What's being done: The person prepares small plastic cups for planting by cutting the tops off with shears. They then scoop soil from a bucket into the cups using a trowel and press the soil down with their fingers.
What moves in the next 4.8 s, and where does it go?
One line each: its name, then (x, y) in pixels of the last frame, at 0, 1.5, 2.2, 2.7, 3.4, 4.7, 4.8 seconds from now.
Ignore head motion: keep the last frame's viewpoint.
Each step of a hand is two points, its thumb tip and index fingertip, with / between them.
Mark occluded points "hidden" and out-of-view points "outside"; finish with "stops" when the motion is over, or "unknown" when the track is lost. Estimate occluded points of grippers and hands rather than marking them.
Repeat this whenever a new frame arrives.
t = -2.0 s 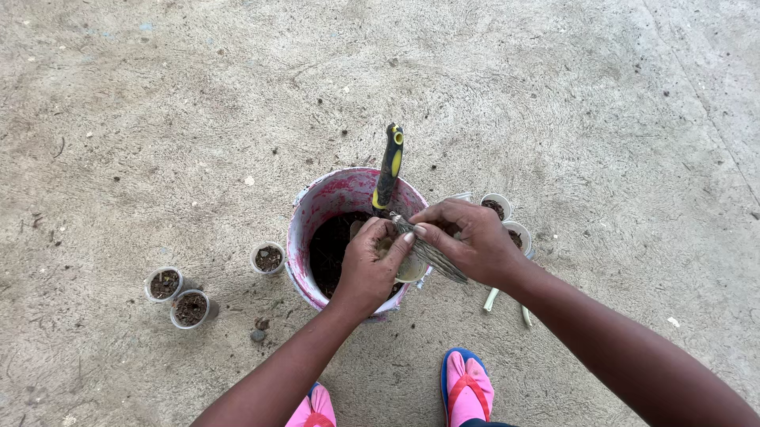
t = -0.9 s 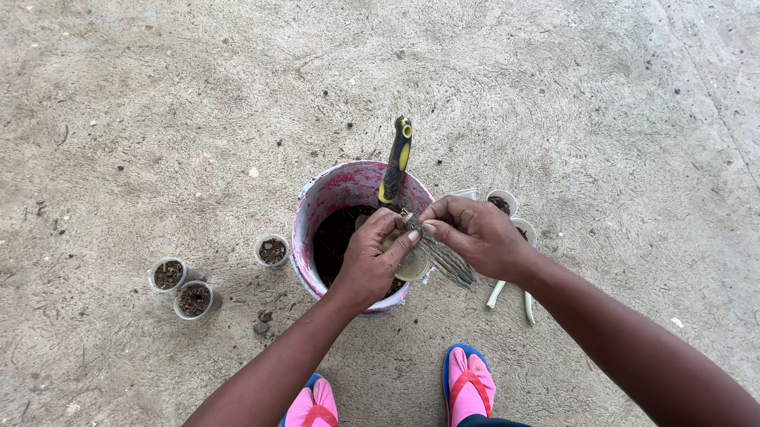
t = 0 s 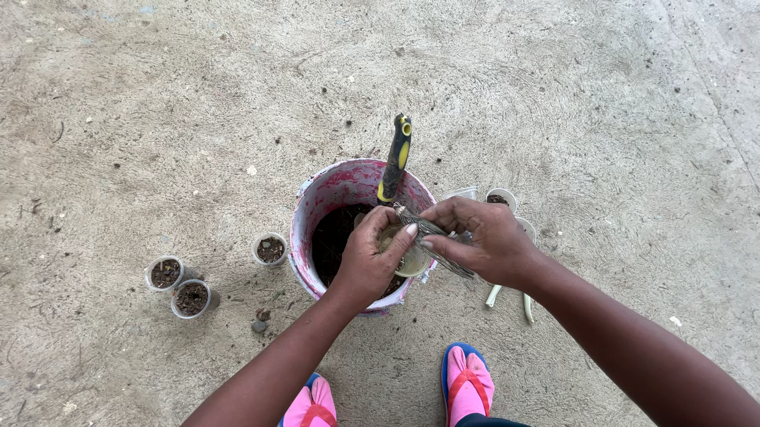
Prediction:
right hand: (427, 244)/(426, 222) (425, 220)/(434, 229) (427, 228)/(426, 227) (431, 239)/(432, 234) (430, 217)/(432, 224) (432, 225)/(429, 229) (432, 224)/(428, 228)

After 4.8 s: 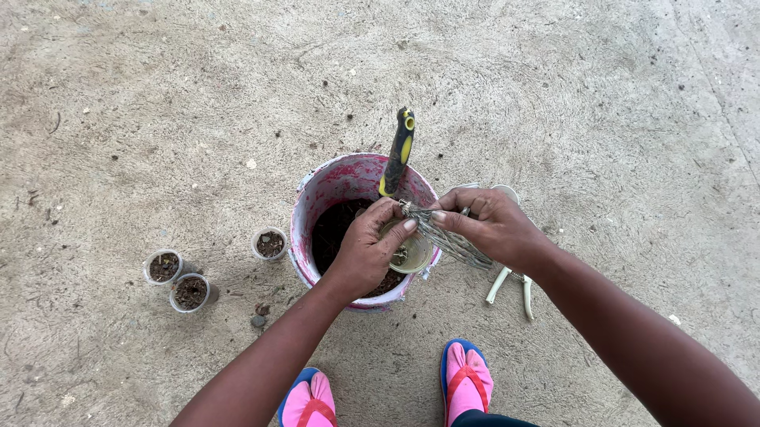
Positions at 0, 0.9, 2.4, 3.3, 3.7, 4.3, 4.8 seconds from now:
dried okra seed pod: (448, 237) (433, 224) (447, 236) (443, 250) (447, 253) (439, 258) (433, 260)
left hand: (414, 224)/(417, 225) (415, 225)/(418, 228) (415, 225)/(413, 233) (417, 230)/(411, 233) (417, 231)/(416, 231) (420, 233)/(418, 228) (421, 238)/(412, 234)
right hand: (434, 219)/(430, 223) (437, 222)/(439, 221) (435, 210)/(428, 215) (428, 214)/(429, 210) (427, 219)/(428, 215) (426, 222)/(427, 224) (419, 229)/(420, 223)

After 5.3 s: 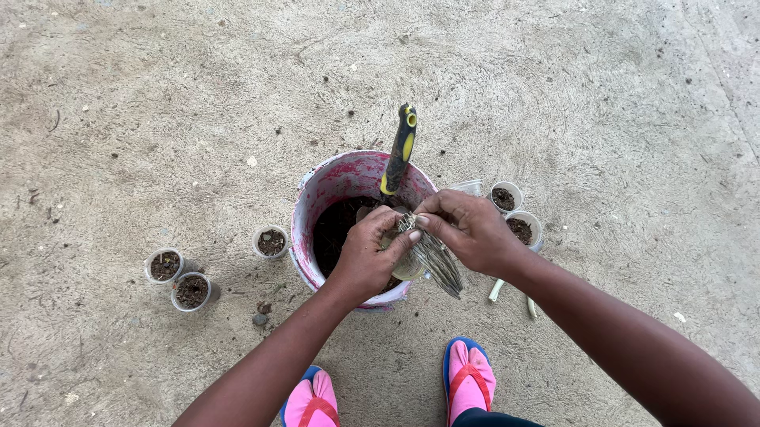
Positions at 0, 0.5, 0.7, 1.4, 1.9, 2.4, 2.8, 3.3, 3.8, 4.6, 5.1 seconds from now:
dried okra seed pod: (435, 257) (434, 260) (434, 261) (432, 260) (436, 257) (436, 254) (440, 248) (492, 202) (432, 176) stops
small yellowish seed cup: (404, 261) (402, 258) (403, 259) (399, 255) (400, 256) (400, 255) (402, 254) (382, 240) (380, 237) (489, 203) (454, 243)
left hand: (418, 236)/(414, 229) (418, 239)/(409, 233) (418, 240)/(408, 235) (409, 233)/(405, 231) (407, 232)/(405, 230) (407, 232)/(405, 229) (411, 235)/(406, 231) (371, 205)/(386, 205) (366, 206)/(373, 196) (374, 226)/(374, 214) (379, 233)/(375, 220)
right hand: (423, 223)/(422, 220) (428, 218)/(421, 224) (433, 216)/(423, 223) (423, 225)/(423, 228) (422, 234)/(421, 226) (427, 224)/(418, 227) (424, 217)/(421, 220) (487, 167)/(485, 161) (457, 164)/(450, 159) (499, 193)/(500, 193) (460, 231)/(459, 229)

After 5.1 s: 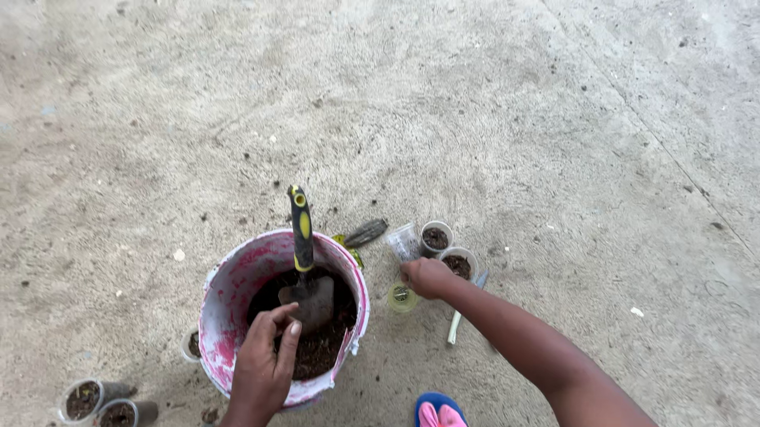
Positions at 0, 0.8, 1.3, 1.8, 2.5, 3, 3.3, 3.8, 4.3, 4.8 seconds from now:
clear ribbed plastic cup: (405, 246) hidden hidden (408, 273) (351, 171) (264, 306) (270, 302) (282, 303) (281, 309) (267, 322)
clear plastic cup: (403, 240) (403, 240) (388, 251) (390, 257) (366, 169) (279, 290) (298, 273) (377, 234) (361, 259) (361, 259)
white-handled garden shears: (465, 304) (465, 304) (465, 304) (465, 304) (465, 304) (465, 304) (465, 304) (465, 304) (465, 304) (487, 288)
left hand: (296, 325)/(293, 308) (297, 334)/(296, 319) (299, 335)/(296, 319) (302, 335)/(297, 320) (304, 334)/(286, 303) (287, 334)/(238, 301) (280, 335)/(244, 307) (296, 333)/(249, 307) (305, 338)/(266, 305) (302, 336)/(260, 304)
right hand: (408, 282)/(408, 279) (392, 244)/(396, 247) (398, 251)/(397, 250) (400, 250)/(395, 248) (402, 169)/(403, 167) (331, 282)/(327, 262) (346, 262)/(340, 261) (395, 223)/(399, 223) (478, 265)/(491, 272) (490, 278)/(503, 268)

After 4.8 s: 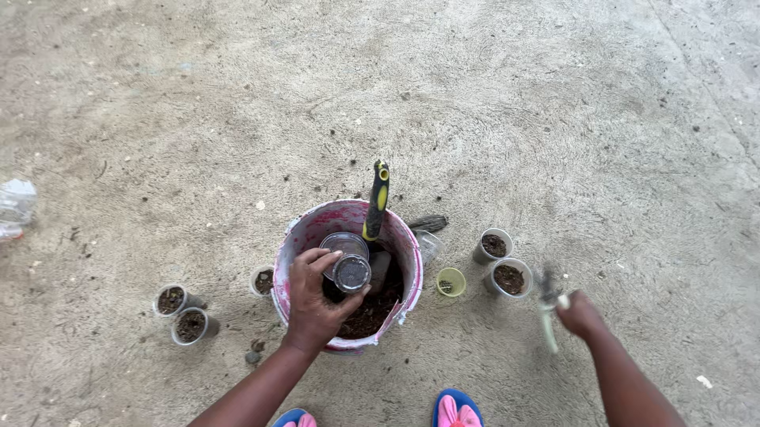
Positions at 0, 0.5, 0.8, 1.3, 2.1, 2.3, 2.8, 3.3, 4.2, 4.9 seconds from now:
clear ribbed plastic cup: (347, 264) (354, 282) (353, 288) (346, 275) (344, 274) (342, 276) (345, 280) (348, 281) (364, 288) (334, 275)
white-handled garden shears: (549, 301) (431, 221) (393, 239) (417, 246) (370, 284) (370, 285) (374, 284) (376, 285) (358, 272) (366, 287)
left hand: (365, 292)/(339, 253) (370, 300)/(346, 261) (370, 306)/(346, 268) (365, 299)/(336, 265) (360, 302)/(335, 266) (363, 299)/(336, 267) (363, 299)/(338, 268) (362, 302)/(341, 269) (372, 315)/(361, 257) (359, 289)/(329, 258)
right hand: (550, 300)/(567, 294) (459, 235)/(454, 236) (419, 247)/(425, 248) (423, 254)/(433, 241) (407, 302)/(399, 255) (406, 300)/(399, 256) (407, 298)/(404, 255) (403, 295)/(402, 256) (388, 302)/(372, 250) (401, 312)/(393, 266)

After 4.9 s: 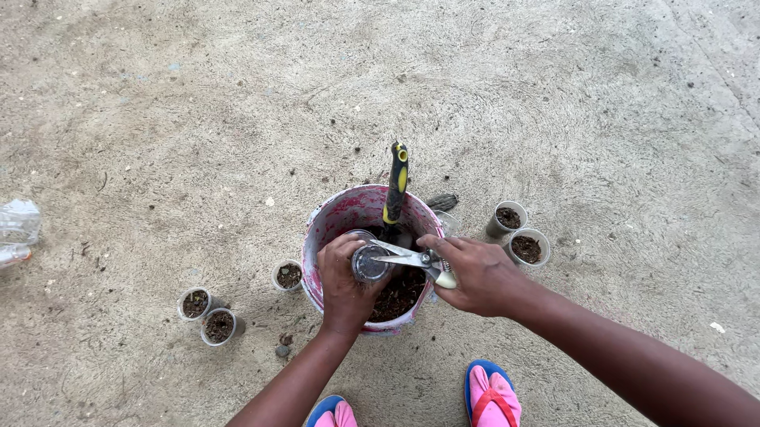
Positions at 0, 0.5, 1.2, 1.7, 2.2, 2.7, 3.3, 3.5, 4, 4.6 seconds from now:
left hand: (392, 270)/(363, 242) (393, 270)/(364, 244) (394, 274)/(367, 246) (395, 279)/(371, 248) (397, 284)/(375, 250) (397, 285)/(373, 250) (396, 272)/(363, 242) (396, 282)/(366, 238) (396, 285)/(373, 247) (394, 275)/(374, 245)
right hand: (437, 288)/(423, 243) (427, 283)/(418, 242) (421, 283)/(414, 246) (422, 287)/(418, 248) (426, 287)/(418, 247) (424, 287)/(413, 246) (424, 279)/(414, 247) (417, 283)/(402, 239) (423, 283)/(405, 233) (432, 286)/(425, 242)

